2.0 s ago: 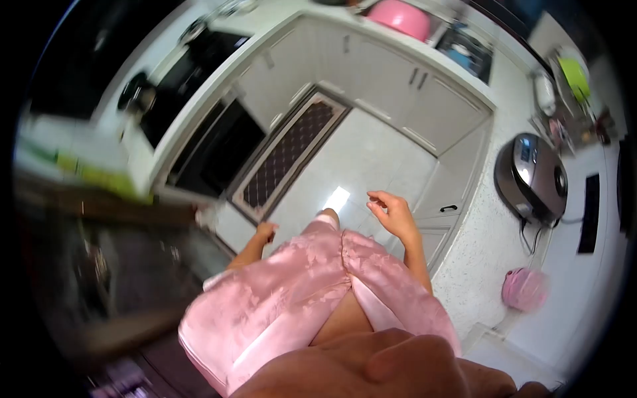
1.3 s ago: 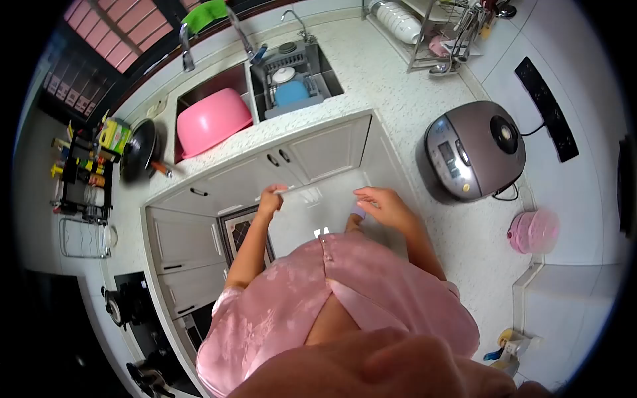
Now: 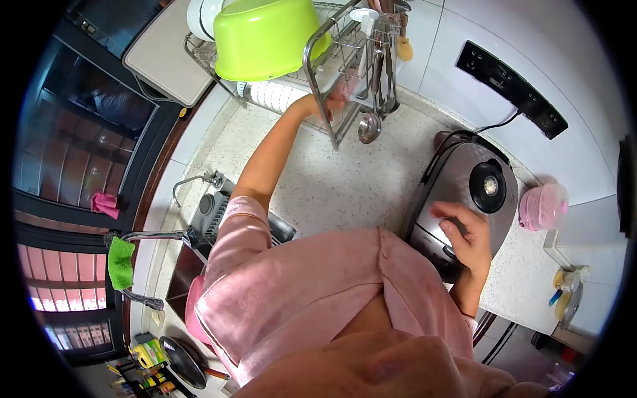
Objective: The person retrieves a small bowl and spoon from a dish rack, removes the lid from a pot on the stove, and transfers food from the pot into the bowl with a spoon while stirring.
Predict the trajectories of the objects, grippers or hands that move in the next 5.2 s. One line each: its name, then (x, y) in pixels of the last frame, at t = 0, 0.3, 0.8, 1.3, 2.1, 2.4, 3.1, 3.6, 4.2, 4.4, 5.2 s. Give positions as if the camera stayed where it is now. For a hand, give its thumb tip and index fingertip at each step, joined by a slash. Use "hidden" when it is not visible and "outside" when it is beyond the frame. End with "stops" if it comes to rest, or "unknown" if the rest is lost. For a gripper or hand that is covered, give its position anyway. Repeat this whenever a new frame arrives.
small pink bowl with steel lining: (342, 93) (342, 93) (346, 84) (337, 106) (274, 164) (313, 192) (312, 190) (316, 234) (302, 315) (305, 323) (313, 303)
metal spoon: hidden hidden hidden hidden outside outside (509, 45) (377, 152) hidden hidden hidden
left hand: (344, 108)/(347, 98) (357, 85)/(359, 71) (337, 83)/(338, 76) (315, 112)/(314, 110) (263, 189)/(258, 181) (296, 216)/(294, 211) (308, 210)/(312, 215) (310, 256)/(318, 263) (304, 334)/(314, 336) (308, 340)/(318, 340) (315, 322)/(321, 328)
right hand: (442, 223)/(440, 207) (439, 217)/(437, 201) (445, 217)/(442, 202) (438, 215)/(432, 201) (414, 15)/(408, 11) (405, 14)/(402, 12) (514, 40)/(496, 37) (374, 145)/(378, 140) outside outside outside

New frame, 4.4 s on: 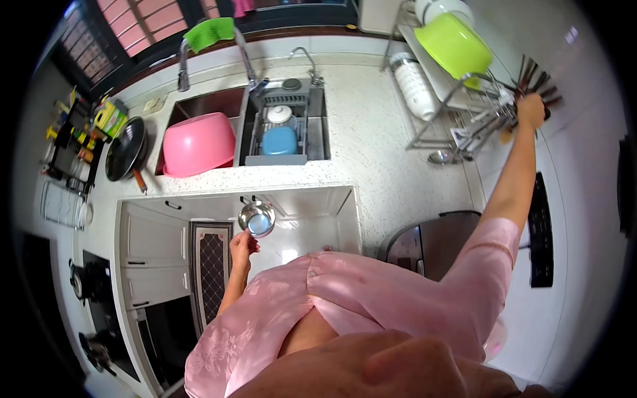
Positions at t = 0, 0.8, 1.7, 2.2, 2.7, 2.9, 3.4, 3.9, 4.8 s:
small pink bowl with steel lining: (257, 219) (284, 212) (281, 197) (244, 218) (173, 269) (171, 294) (173, 355) (159, 382) (123, 357)
metal spoon: hidden hidden (534, 55) (205, 223) (163, 253) (167, 292) (168, 377) (118, 345) hidden
small pink spoon: hidden hidden hidden (253, 232) (185, 271) (183, 295) (177, 359) (168, 386) (127, 364)
left hand: (246, 230)/(251, 239) (271, 222)/(269, 231) (270, 209)/(268, 220) (241, 227)/(231, 237) (181, 279)/(185, 278) (179, 302)/(185, 299) (182, 360)/(185, 358) (164, 386)/(167, 384) (126, 364)/(127, 362)
right hand: (521, 95)/(529, 99) (529, 95)/(528, 102) (526, 62)/(530, 64) (220, 216)/(226, 210) (175, 256)/(180, 253) (184, 296)/(183, 290) (178, 368)/(177, 368) (121, 342)/(130, 345) (68, 280)/(69, 273)

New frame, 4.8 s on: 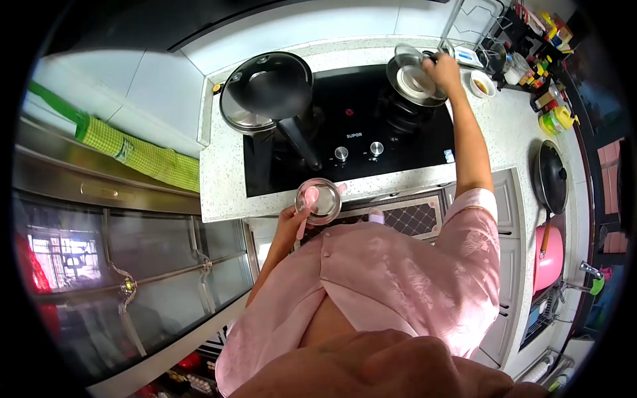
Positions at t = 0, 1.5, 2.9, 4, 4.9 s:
small pink bowl with steel lining: (318, 201) (389, 151) (390, 147) (384, 152) (382, 151)
metal spoon: hidden (477, 105) (492, 140) (460, 75) (441, 67)
small pink spoon: (307, 211) (383, 162) (383, 157) (377, 162) (376, 163)
glass pot lid: (423, 68) (471, 71) (474, 114) stops
left hand: (306, 210)/(312, 211) (383, 162)/(386, 164) (383, 156)/(386, 158) (378, 162)/(380, 163) (377, 160)/(379, 162)
right hand: (424, 60)/(434, 62) (480, 69)/(471, 74) (496, 132)/(488, 133) (461, 100)/(458, 78) (449, 72)/(444, 67)

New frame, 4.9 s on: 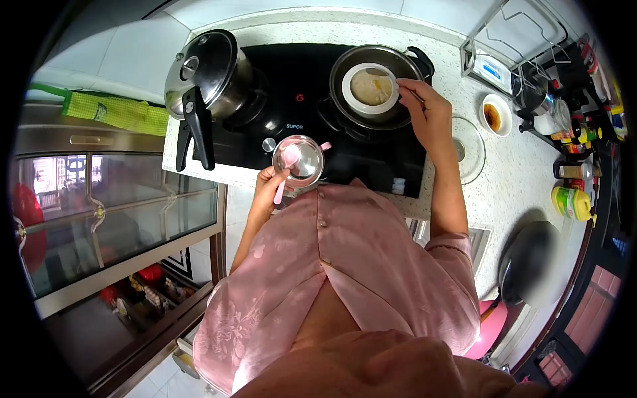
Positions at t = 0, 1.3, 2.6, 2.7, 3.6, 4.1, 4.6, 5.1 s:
small pink bowl with steel lining: (299, 161) (301, 161) (301, 158) (302, 159) (298, 165) (303, 142) stops
metal spoon: (396, 82) (398, 87) (387, 83) (387, 85) (402, 94) (409, 94) (397, 97) (406, 95)
small pink spoon: (286, 173) (286, 173) (287, 170) (288, 170) (282, 177) (284, 155) stops
left hand: (287, 170)/(290, 171) (290, 170)/(292, 171) (290, 167)/(292, 167) (291, 168)/(293, 167) (286, 172)/(288, 169) (286, 152)/(289, 153) stops
right hand: (406, 92)/(403, 82) (408, 97)/(407, 90) (398, 82)/(395, 79) (395, 81)/(391, 78) (416, 88)/(411, 91) (436, 91)/(426, 92) (413, 94)/(409, 96) (433, 97)/(424, 96)

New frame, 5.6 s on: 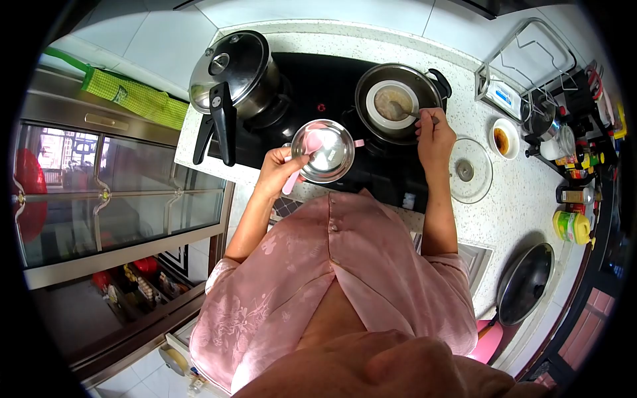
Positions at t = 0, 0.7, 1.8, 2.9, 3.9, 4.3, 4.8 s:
small pink bowl with steel lining: (322, 150) (337, 130) (352, 113) (318, 136) (327, 130) (338, 126) (334, 128)
metal spoon: (411, 114) (434, 114) (452, 106) (420, 100) (425, 116) stops
small pink spoon: (303, 161) (316, 140) (328, 124) (299, 148) (305, 144) (317, 137) (313, 140)
left hand: (306, 157)/(309, 158) (319, 135)/(317, 143) (333, 119)/(332, 130) (299, 143)/(302, 151) (307, 136)/(309, 146) (320, 130)/(319, 140) (316, 134)/(315, 144)
right hand: (426, 112)/(423, 113) (460, 115)/(451, 115) (479, 115)/(469, 110) (436, 109)/(433, 105) (451, 119)/(442, 118) (437, 117)/(432, 118) (433, 119)/(429, 120)

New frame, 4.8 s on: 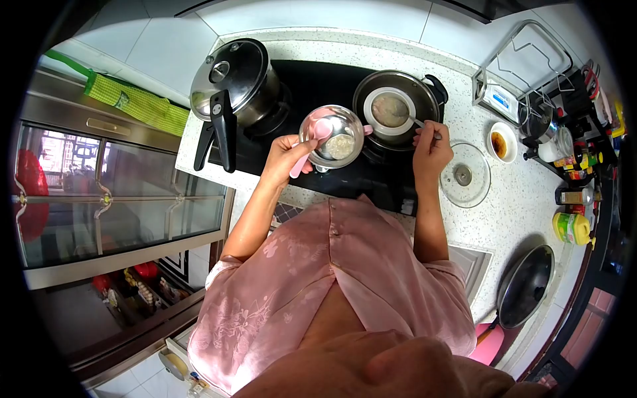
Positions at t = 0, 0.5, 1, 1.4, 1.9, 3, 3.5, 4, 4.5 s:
small pink bowl with steel lining: (331, 135) (329, 137) (328, 134) (339, 127) (362, 125) (316, 140) stops
metal spoon: (417, 122) (410, 121) (417, 122) (431, 118) (405, 132) (406, 116) (417, 114) (413, 120) (408, 121)
small pink spoon: (312, 147) (309, 149) (308, 146) (319, 136) (339, 132) (298, 153) stops
left hand: (314, 141)/(313, 150) (311, 142)/(311, 151) (310, 139)/(308, 150) (322, 131)/(317, 143) (343, 127)/(341, 138) (297, 147)/(301, 155) stops
right hand: (429, 125)/(425, 125) (423, 121)/(420, 121) (438, 122)/(430, 122) (459, 120)/(450, 120) (437, 150)/(431, 143) (411, 124)/(407, 122) (431, 114)/(424, 113) (428, 128)/(425, 123) (422, 119)/(418, 122)

